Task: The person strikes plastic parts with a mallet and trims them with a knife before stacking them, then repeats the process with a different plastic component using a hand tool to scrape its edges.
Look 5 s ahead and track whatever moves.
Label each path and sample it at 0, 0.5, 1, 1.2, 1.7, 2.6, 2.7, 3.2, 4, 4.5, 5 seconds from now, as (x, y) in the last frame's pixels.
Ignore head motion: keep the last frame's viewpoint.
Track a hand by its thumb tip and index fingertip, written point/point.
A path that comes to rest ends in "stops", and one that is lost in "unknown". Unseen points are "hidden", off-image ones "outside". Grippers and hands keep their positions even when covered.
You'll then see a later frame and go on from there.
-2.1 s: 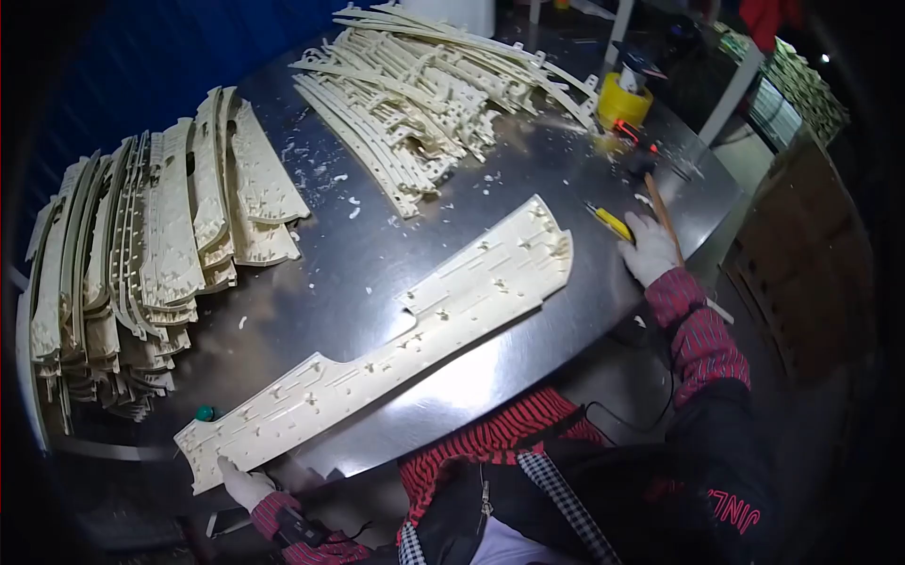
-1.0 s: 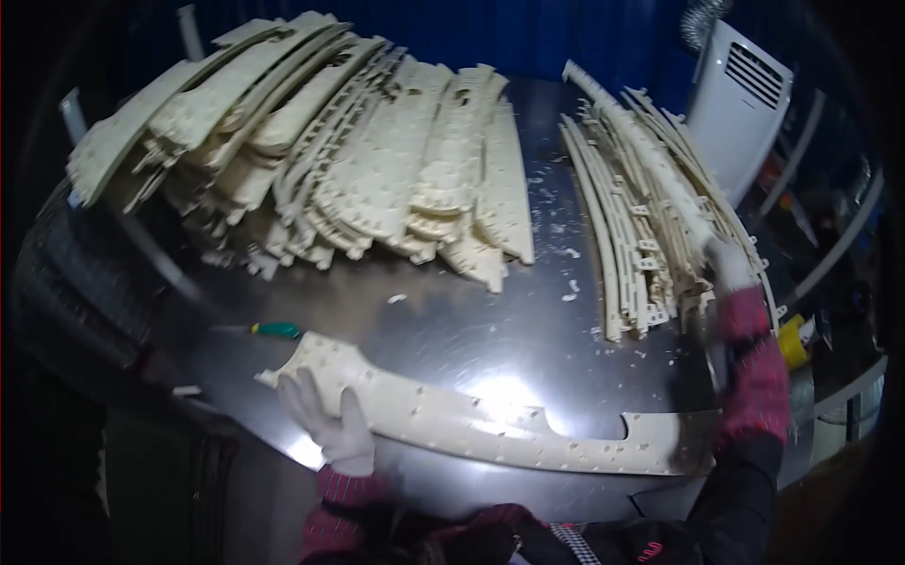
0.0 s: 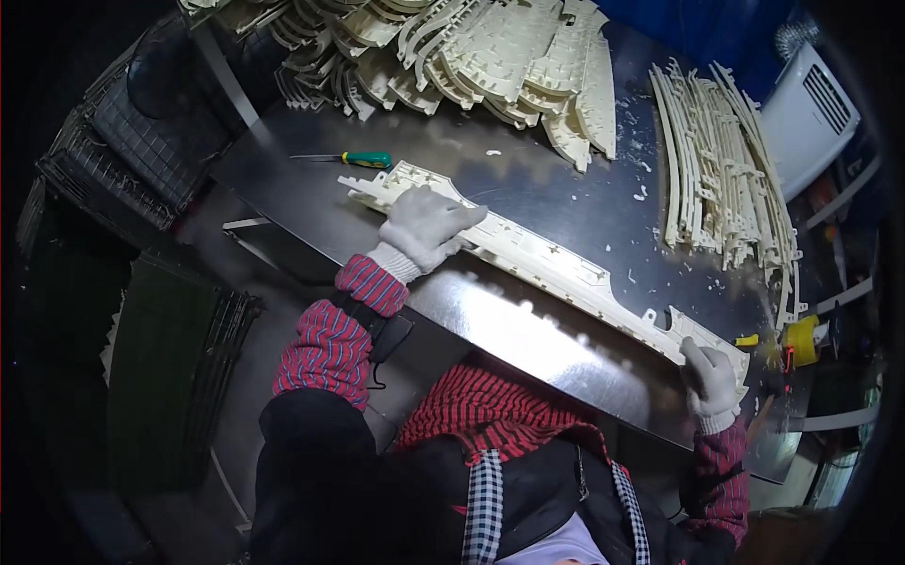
wide cream plastic panel: (573, 277) (565, 277) (593, 299) (601, 301) (598, 296) (543, 240) (564, 249) (589, 267) (636, 267) (614, 253) (588, 228)
narrow cream plastic strip: (566, 288) (549, 292) (605, 312) (614, 315) (607, 310) (531, 271) (539, 271) (585, 284) (646, 278) (618, 265) (585, 241)
rubber mallet with wooden handle: (757, 418) (757, 418) (757, 418) (761, 412) (681, 380) (523, 256) (530, 253) (771, 378) (754, 425) stops
yellow utility knife: (745, 340) (745, 340) (745, 340) (745, 340) (745, 340) (745, 340) (745, 340) (745, 340) (755, 368) (759, 382) (700, 274)
left hand: (464, 236)/(484, 211) (457, 267)/(468, 240) (511, 281)/(525, 261) (508, 278)/(523, 258) (515, 273)/(525, 251) (595, 307)/(592, 299) (600, 308)/(598, 301) (506, 262)/(522, 235) (566, 270)/(592, 238) (503, 242)/(511, 194) (474, 211)/(477, 174)
right hand: (694, 375)/(691, 340) (665, 371)/(659, 342) (703, 367)/(719, 345) (741, 442)/(753, 447) (675, 448)/(703, 426) (608, 292)/(602, 254) (615, 302)/(611, 261) (734, 408)/(737, 408) (745, 331)/(754, 321) (753, 386)/(761, 388) (701, 287)/(702, 255)

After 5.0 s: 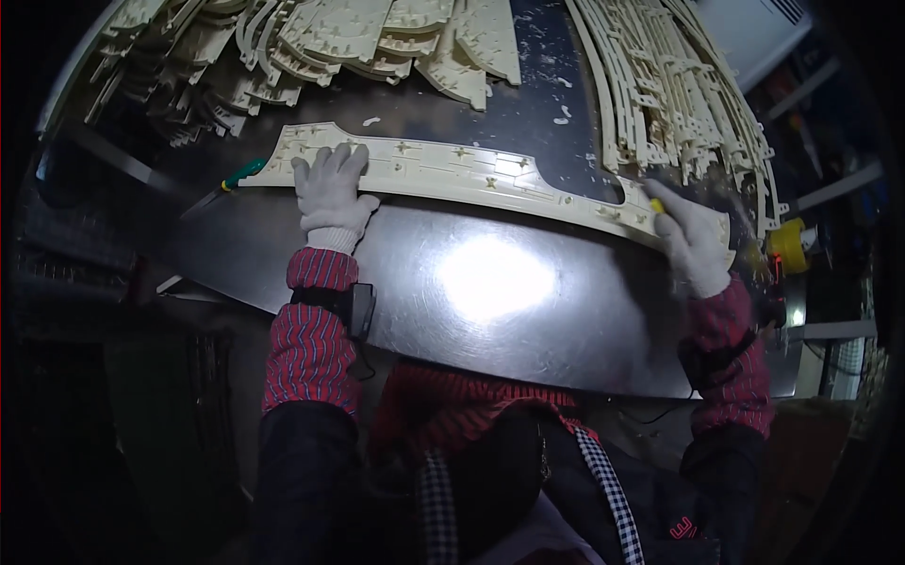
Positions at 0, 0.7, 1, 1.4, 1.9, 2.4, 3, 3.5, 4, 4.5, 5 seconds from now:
wide cream plastic panel: (502, 178) (440, 185) (461, 180) (475, 179) (517, 188) (554, 201) (514, 152) stops
wide cream plastic panel: hidden hidden hidden hidden hidden hidden outside outside (448, 18) (493, 246) (483, 276)
narrow cream plastic strip: (498, 199) (415, 198) (436, 196) (469, 206) (514, 208) (573, 220) (535, 174) (535, 174) (535, 174) hidden hidden
yellow utility knife: (656, 206) (337, 167) (356, 173) (484, 199) (639, 182) (685, 292) (746, 336) (747, 322) stops
left hand: (367, 197)/(357, 156) (321, 204)/(313, 171) (322, 203)/(320, 173) (311, 209)/(309, 178) (307, 201)/(300, 171) (454, 205)/(463, 176) (459, 123)/(454, 80) (327, 3)/(307, 8) (147, 243)/(155, 212) (175, 237)/(187, 199) (251, 247)/(262, 229)
right hand: (660, 223)/(655, 182) (366, 162)/(355, 158) (378, 159)/(385, 152) (509, 189)/(511, 180) (639, 199)/(634, 185) (675, 301)/(685, 285) (719, 287)/(738, 274) (716, 286)/(727, 276) (760, 202)/(739, 182) (768, 303)/(754, 285) (653, 327)/(655, 317)

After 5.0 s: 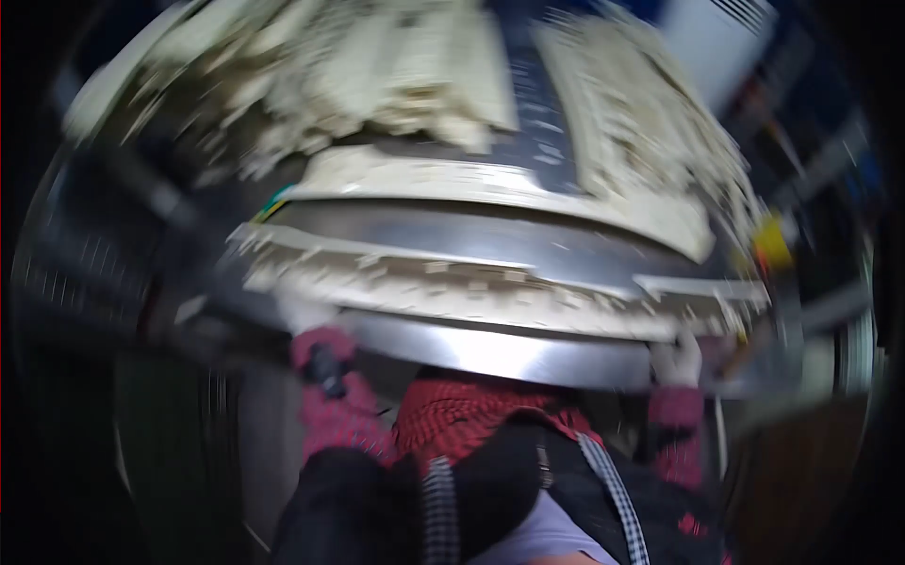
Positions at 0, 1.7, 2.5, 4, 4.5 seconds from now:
wide cream plastic panel: (502, 297) (534, 289) (481, 281) (532, 288) (529, 283)
narrow cream plastic strip: hidden (510, 124) (475, 300) (530, 300) (527, 297)
rubber mallet with wooden handle: (758, 342) (758, 342) (758, 342) (792, 331) (641, 338)
left hand: (293, 275)/(302, 261) (329, 150)/(274, 107) (357, 293)/(356, 270) (432, 300)/(438, 271) (436, 299)/(440, 273)
right hand: (657, 337)/(658, 329) (714, 281)/(717, 263) (638, 326)/(614, 302) (753, 370)/(761, 365) (660, 425)/(672, 405)

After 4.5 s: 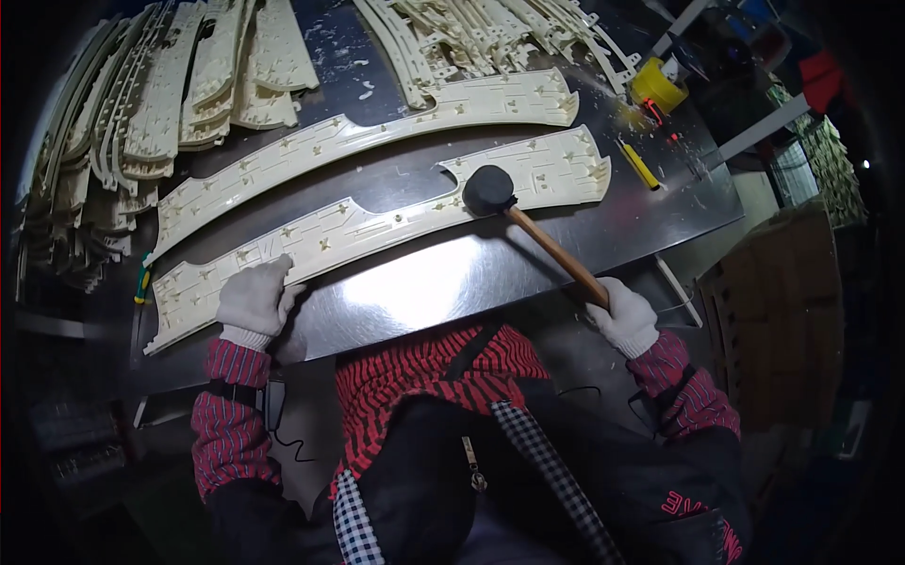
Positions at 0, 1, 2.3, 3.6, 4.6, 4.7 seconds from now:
wide cream plastic panel: (382, 226) (330, 219) (411, 205) (302, 236) (384, 210) (394, 211)
narrow cream plastic strip: (385, 242) (324, 253) (452, 220) (312, 254) (387, 229) (396, 224)
rubber mallet with wooden handle: (530, 229) (155, 265) (676, 176) hidden (676, 180) (676, 180)
yellow utility knife: (638, 164) (638, 164) (638, 164) (200, 298) (633, 199) (618, 222)
left hand: (296, 290)/(288, 262) (397, 235)/(396, 235) (456, 290)/(424, 223) (206, 313)/(192, 284) (303, 276)/(295, 239) (306, 271)/(302, 238)
right hand: (595, 309)/(598, 284) (309, 215)/(290, 191) (664, 205)/(670, 212) (209, 275)/(211, 260) (620, 189)/(618, 181) (611, 223)/(613, 216)

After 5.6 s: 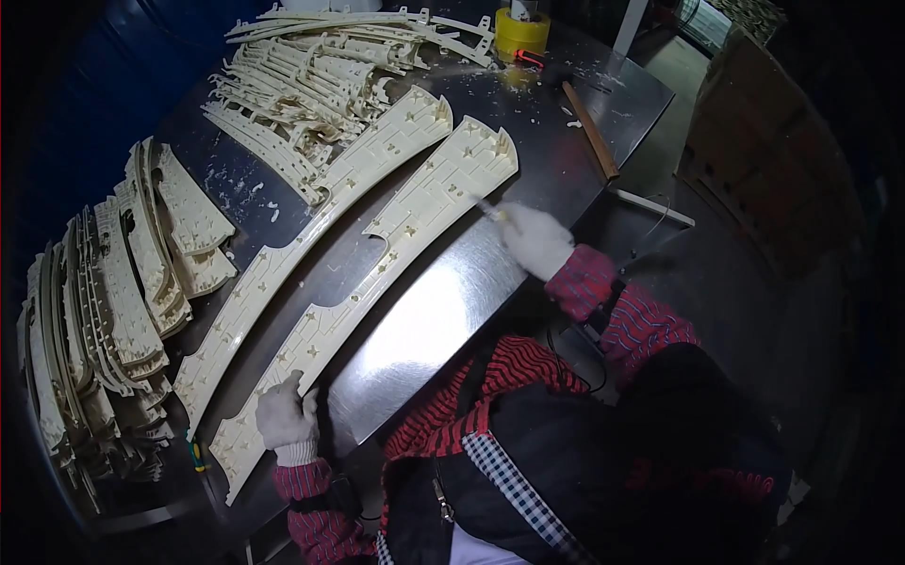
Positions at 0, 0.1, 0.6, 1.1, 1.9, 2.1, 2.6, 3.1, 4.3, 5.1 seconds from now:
wide cream plastic panel: (353, 304) (348, 304) (274, 259) (255, 267) stops
wide cream plastic panel: hidden hidden hidden (110, 322) (84, 318) (156, 279) (315, 327) (367, 339) (371, 355) (308, 366)
narrow cream plastic strip: (362, 312) (356, 312) (281, 268) hidden hidden hidden hidden hidden hidden hidden
narrow cream plastic strip: hidden hidden hidden hidden hidden hidden hidden hidden (259, 92) (229, 347)
yellow utility knife: (489, 210) (443, 241) (507, 155) (496, 109) hidden hidden hidden (500, 123) stops
left hand: (311, 394)/(296, 376) (308, 394)/(293, 376) (250, 331)/(234, 319) (190, 306)/(168, 296) (126, 490)/(118, 477) (186, 539)/(172, 526) (219, 529)/(198, 500) (251, 475)/(248, 459) (251, 477)/(231, 497) (131, 435)/(100, 419)
right hand: (500, 225)/(501, 210) (475, 237)/(473, 223) (505, 130)/(497, 124) (503, 109)/(507, 90) (481, 106)/(486, 83) (404, 70)/(400, 67) (516, 139)/(508, 139) (490, 232)/(490, 222) (300, 91)/(309, 82) (542, 105)/(522, 100)

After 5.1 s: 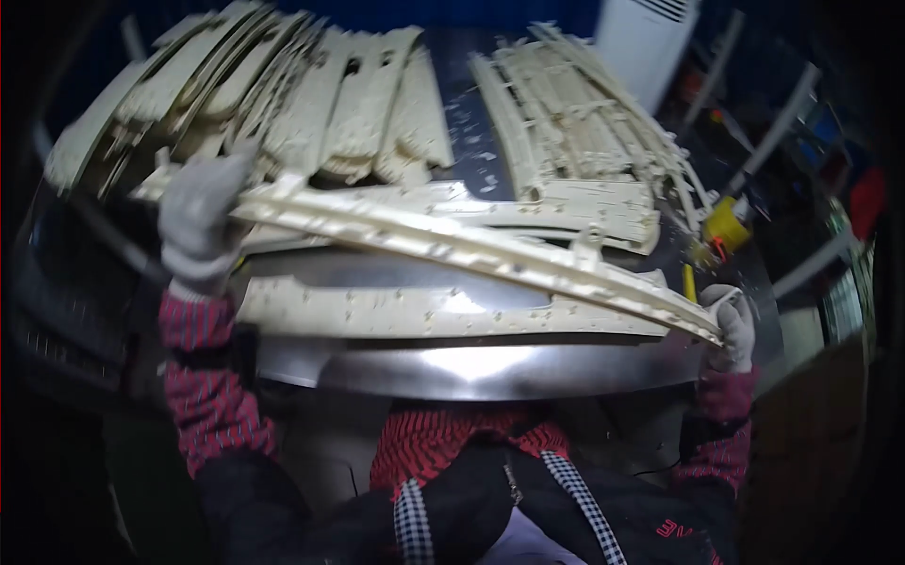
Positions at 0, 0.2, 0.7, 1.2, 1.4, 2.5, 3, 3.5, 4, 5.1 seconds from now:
wide cream plastic panel: (452, 314) (452, 314) (428, 312) (447, 310) (457, 309) (484, 312) (404, 313) (426, 295) (413, 294) (517, 296)
narrow cream plastic strip: (452, 247) (454, 277) (430, 329) (444, 331) (457, 329) (479, 324) (394, 333) (411, 320) (412, 317) hidden
rubber mallet with wooden handle: (722, 326) (722, 326) (722, 326) (722, 326) (722, 326) (576, 359) (379, 280) (376, 246) (350, 260) (715, 295)
left hand: (255, 192)/(258, 148) (318, 272)/(337, 244) (327, 337)/(323, 309) (345, 346)/(334, 310) (367, 349)/(364, 313) (386, 337)/(383, 312) (484, 335)/(483, 320) (488, 323)/(483, 319) (493, 317)/(488, 315) (444, 351)/(431, 305)
right hand: (726, 303)/(715, 288) (686, 322)/(686, 283) (591, 331)/(565, 311) (570, 343)/(553, 319) (561, 340)/(557, 304) (611, 428)/(619, 401) (504, 302)/(488, 270) (480, 298)/(466, 262) (454, 293)/(446, 261) (679, 326)/(686, 324)

